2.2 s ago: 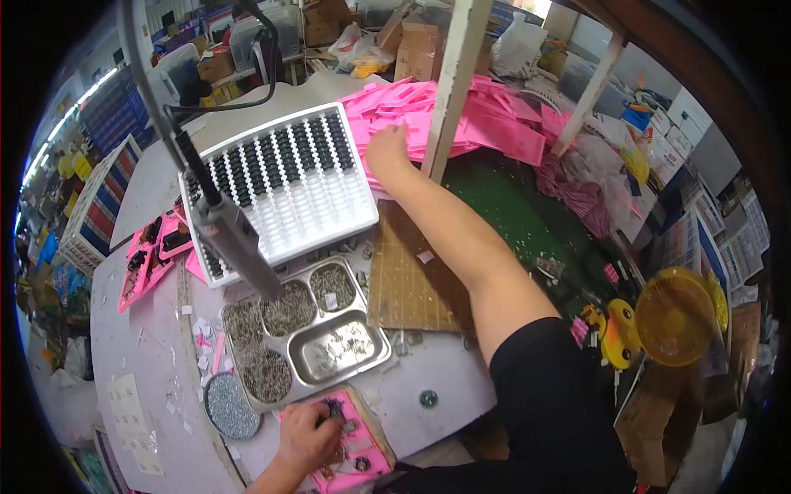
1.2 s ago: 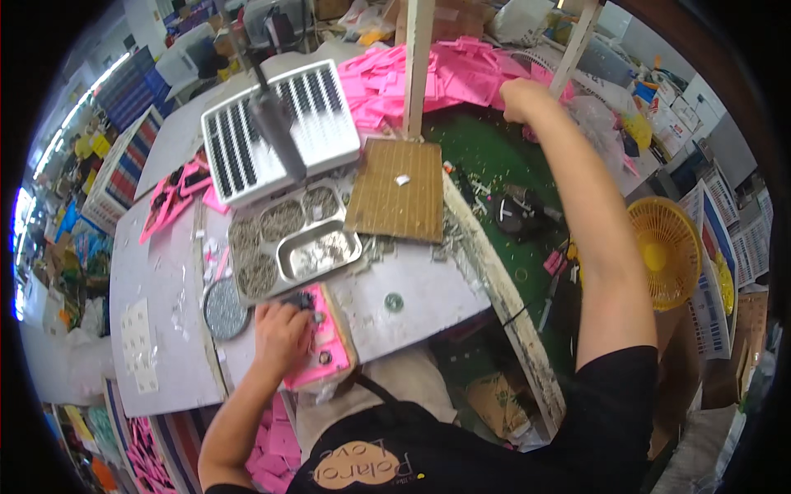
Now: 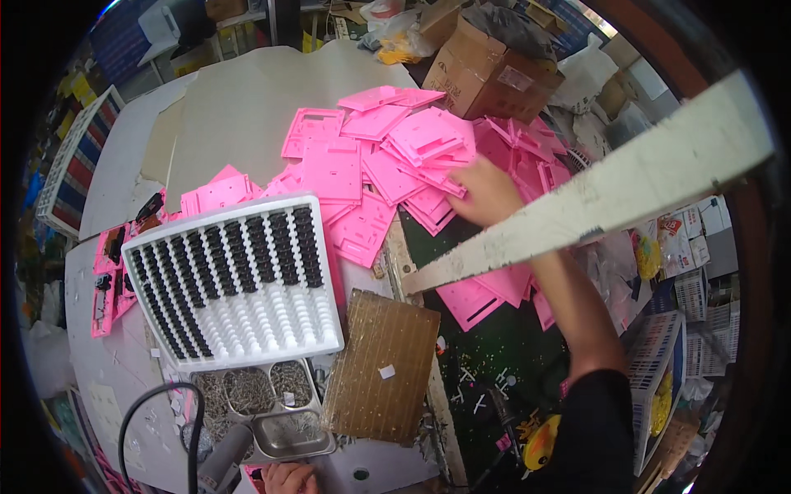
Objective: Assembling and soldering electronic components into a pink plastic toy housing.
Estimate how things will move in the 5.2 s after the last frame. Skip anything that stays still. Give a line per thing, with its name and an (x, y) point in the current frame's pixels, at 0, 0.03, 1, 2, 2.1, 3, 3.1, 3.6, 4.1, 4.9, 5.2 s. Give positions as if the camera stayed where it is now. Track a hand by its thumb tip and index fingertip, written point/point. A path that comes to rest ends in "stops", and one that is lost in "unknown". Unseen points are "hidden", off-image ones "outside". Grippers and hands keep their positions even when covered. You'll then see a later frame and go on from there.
pile of pink plastic panels: (463, 161) (463, 165) (471, 183) (507, 213) (505, 212) (510, 246) (498, 239) (467, 244) (508, 314) (484, 311) (502, 336)
left hand: (313, 480)/(309, 469) (313, 478)/(309, 466) (317, 449)/(316, 435) (326, 441)/(330, 433) (328, 439)/(331, 430) (324, 437)/(326, 430) (323, 438)/(326, 431) (309, 461)/(309, 453) (364, 462)/(367, 450) (454, 377)/(449, 349) (461, 403)/(461, 375)
right hand: (452, 198)/(450, 176) (438, 182)/(435, 158) (368, 186)/(348, 150) (471, 195)/(489, 163) (476, 218)/(484, 202) (509, 155)/(520, 142) (491, 161)/(510, 139) (496, 201)/(505, 175) (560, 220)/(559, 192) (503, 338)/(501, 292) (585, 256)/(593, 242)

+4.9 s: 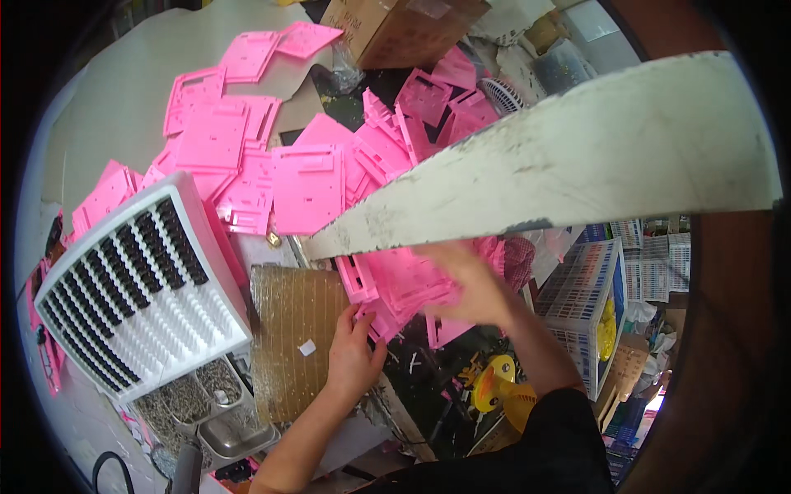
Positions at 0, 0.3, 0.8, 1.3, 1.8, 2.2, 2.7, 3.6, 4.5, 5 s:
pink plastic back cover: hidden hidden hidden (492, 211) (534, 256) outside outside outside (248, 483) (249, 479)
pile of pink plastic panels: (402, 266) (430, 281) (404, 176) (391, 327) stops
left hand: (381, 342)/(369, 313) (393, 371)/(386, 341) (340, 420)/(336, 402) (346, 439)/(346, 423) (337, 483)/(343, 474) outside outside outside/(196, 488) (242, 486)/(212, 473) (245, 487)/(226, 475)
right hand: (426, 298)/(415, 248) (514, 191)/(523, 176) (513, 154)/(519, 145) (481, 245)/(486, 233) (547, 252)/(555, 241) outside outside (270, 487)/(255, 455) (274, 476)/(260, 456) (280, 475)/(261, 460)

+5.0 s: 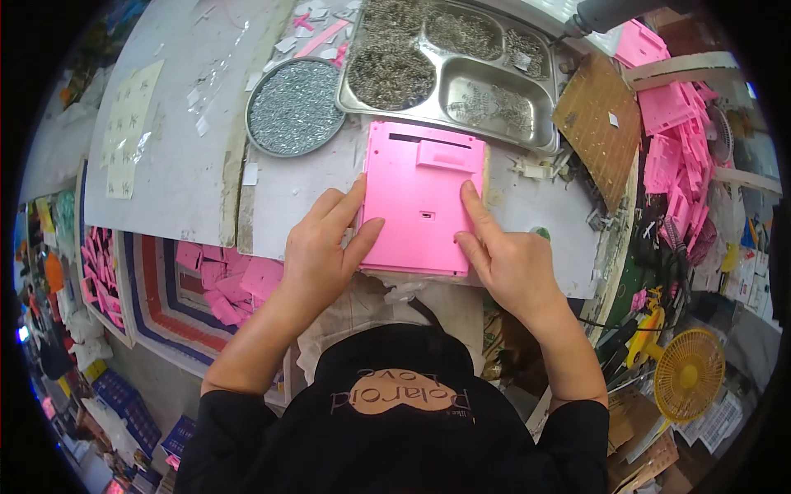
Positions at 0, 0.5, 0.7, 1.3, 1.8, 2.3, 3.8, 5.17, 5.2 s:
left hand: (376, 226)/(368, 182) (296, 126)/(287, 108) (385, 204)/(392, 168) (379, 212)/(369, 166) (373, 215)/(369, 167) (363, 214)/(379, 181) (323, 143)/(321, 124) (355, 151)/(360, 155) (356, 151)/(361, 155)
right hand: (463, 239)/(469, 188) (459, 234)/(474, 186) (457, 237)/(472, 190) (462, 242)/(468, 192) (444, 236)/(491, 164) (445, 236)/(487, 158) (451, 114)/(465, 106) (483, 146)/(482, 144) (484, 147)/(483, 144)

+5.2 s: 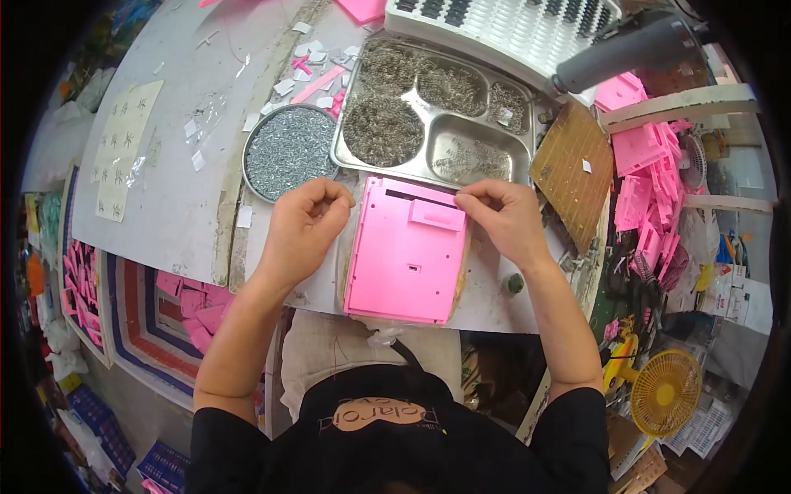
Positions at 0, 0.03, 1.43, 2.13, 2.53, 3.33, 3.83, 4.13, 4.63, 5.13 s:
left hand: (342, 203)/(346, 207) (343, 203)/(347, 207) (415, 256)/(396, 249) (392, 299)/(388, 299) (378, 302)/(376, 299) (365, 305)/(366, 301) (422, 300)/(433, 286) (416, 304)/(433, 283) (281, 178)/(274, 175) (343, 236)/(323, 237)
right hand: (460, 200)/(459, 197) (461, 200)/(460, 197) (460, 279)/(470, 269) (464, 260)/(465, 254) (458, 257)/(459, 251) (478, 251)/(485, 244) (472, 268)/(474, 254) (454, 263)/(455, 250) (443, 265)/(442, 251) (600, 101)/(611, 71)

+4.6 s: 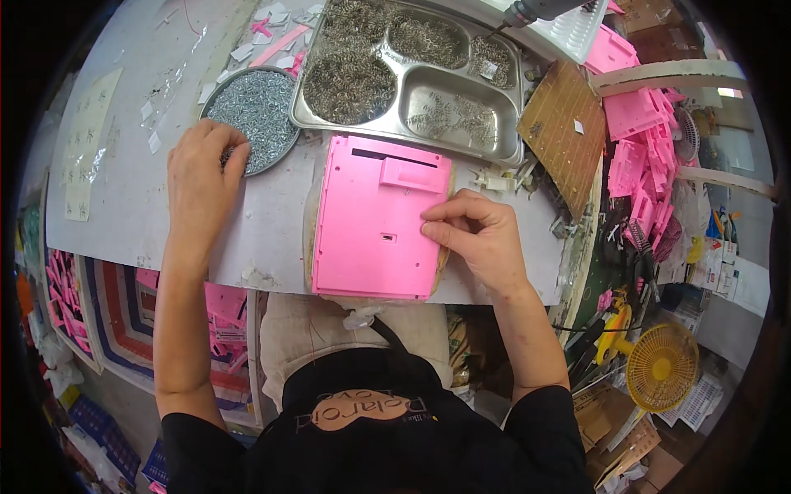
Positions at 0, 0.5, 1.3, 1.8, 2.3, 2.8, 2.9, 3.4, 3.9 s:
gray electric screwdriver: (544, 9) (544, 9) (633, 235) (660, 345) (584, 373) (578, 365) (607, 353) (592, 291) (594, 155)
left hand: (242, 147)/(234, 145) (308, 205)/(285, 208) (378, 233)/(364, 226) (408, 272)/(395, 288) (377, 266)/(368, 263) (378, 269)/(382, 254) (379, 268)/(383, 254) (376, 276)/(377, 265) (376, 278)/(373, 269)
right hand: (424, 233)/(424, 218) (604, 51)/(614, 25) (540, 225)/(538, 168) (617, 394)/(620, 304) (500, 377)/(516, 345) (458, 362)/(482, 346) (471, 343)/(497, 327) (460, 275)/(485, 256) (483, 136)/(498, 141)

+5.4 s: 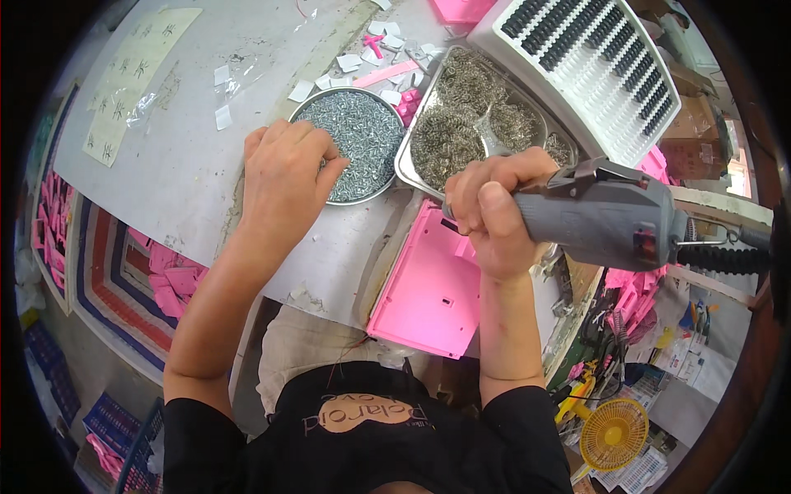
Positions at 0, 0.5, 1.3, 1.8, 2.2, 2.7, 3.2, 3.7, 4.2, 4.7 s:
gray electric screwdriver: (581, 216) (577, 262) (592, 370) (519, 378) (573, 431) (561, 458) (480, 442) (623, 377) (613, 346) (631, 423)
left hand: (339, 159)/(327, 158) (353, 166)/(335, 166) (357, 195)/(357, 184) (339, 150)/(325, 151) (384, 318)/(381, 310) (382, 340)/(385, 333) (374, 338)/(407, 299) (422, 313)/(452, 301) (424, 307)/(446, 293) (466, 260)/(479, 238)
right hand: (480, 178)/(496, 185) (467, 230)/(487, 225) (500, 379)/(505, 334) (383, 349)/(410, 335) (508, 455)/(515, 399) (491, 475)/(499, 428) (373, 398)/(393, 388) (588, 366)/(590, 334) (564, 315)/(563, 309) (598, 408)/(606, 377)

